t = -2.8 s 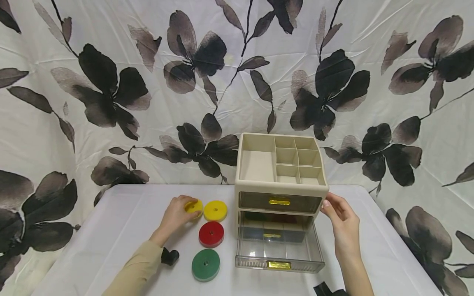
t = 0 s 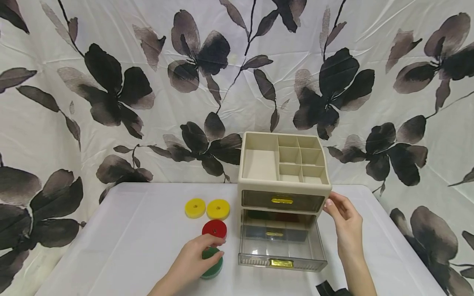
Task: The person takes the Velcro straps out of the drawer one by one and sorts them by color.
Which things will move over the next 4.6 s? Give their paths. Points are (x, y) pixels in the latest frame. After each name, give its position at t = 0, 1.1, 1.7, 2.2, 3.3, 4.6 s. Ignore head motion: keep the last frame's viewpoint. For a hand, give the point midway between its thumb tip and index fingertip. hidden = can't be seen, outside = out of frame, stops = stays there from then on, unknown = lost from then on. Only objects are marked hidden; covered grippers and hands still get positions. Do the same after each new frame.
clear drawer with gold handle: (281, 243) (281, 243) (281, 243) (280, 243) (281, 236) (279, 227)
left hand: (218, 247) (242, 277) (267, 277) (274, 270) (274, 255) (272, 232)

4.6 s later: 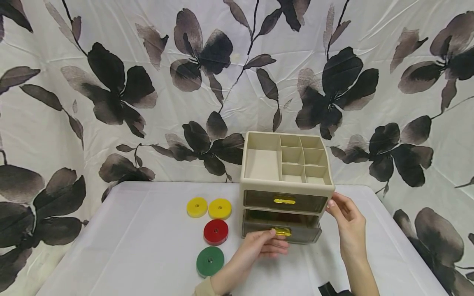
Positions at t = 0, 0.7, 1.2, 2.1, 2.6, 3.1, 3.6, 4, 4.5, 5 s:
left hand: (274, 232) (273, 224) (274, 219) (274, 228) (274, 238) (272, 237) (270, 235) (269, 236) (269, 240) (271, 252)

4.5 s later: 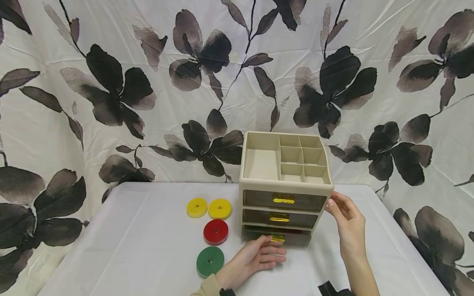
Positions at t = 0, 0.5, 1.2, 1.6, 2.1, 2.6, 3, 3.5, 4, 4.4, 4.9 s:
clear drawer with gold handle: (277, 237) (278, 243) (282, 255) (282, 257) stops
left hand: (269, 240) (270, 252) (274, 276) (277, 284) (276, 286) (278, 295) (280, 280) (290, 264) (295, 256) stops

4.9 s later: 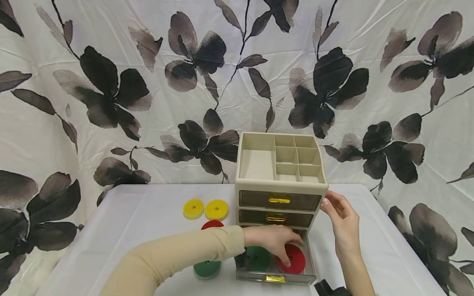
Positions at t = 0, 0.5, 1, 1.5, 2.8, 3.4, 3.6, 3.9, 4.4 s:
red Velcro roll: (291, 259) (293, 260) (293, 261) (293, 261) (285, 254) (274, 257) (268, 255) (257, 252) (230, 244)
left hand: (288, 253) (285, 260) (283, 260) (283, 260) (277, 253) (269, 256) (262, 255) (251, 252) (224, 245)

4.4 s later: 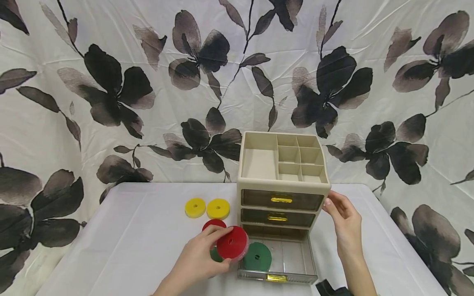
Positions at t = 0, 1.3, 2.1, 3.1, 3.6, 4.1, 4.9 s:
red Velcro roll: (232, 243) (186, 227) stops
left hand: (226, 243) (179, 227) (180, 229) (181, 227) (191, 225) (215, 230) (251, 242)

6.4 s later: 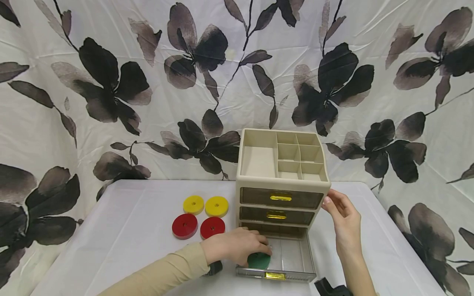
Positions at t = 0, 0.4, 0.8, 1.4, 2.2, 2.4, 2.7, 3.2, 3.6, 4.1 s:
green Velcro roll: (258, 257) (258, 257) (258, 255) (258, 249) (247, 246) (236, 247) (224, 250) (203, 255) (186, 257) (175, 257)
left hand: (254, 259) (254, 258) (255, 255) (257, 249) (246, 250) (236, 250) (225, 252) (205, 257) (188, 259) (177, 255)

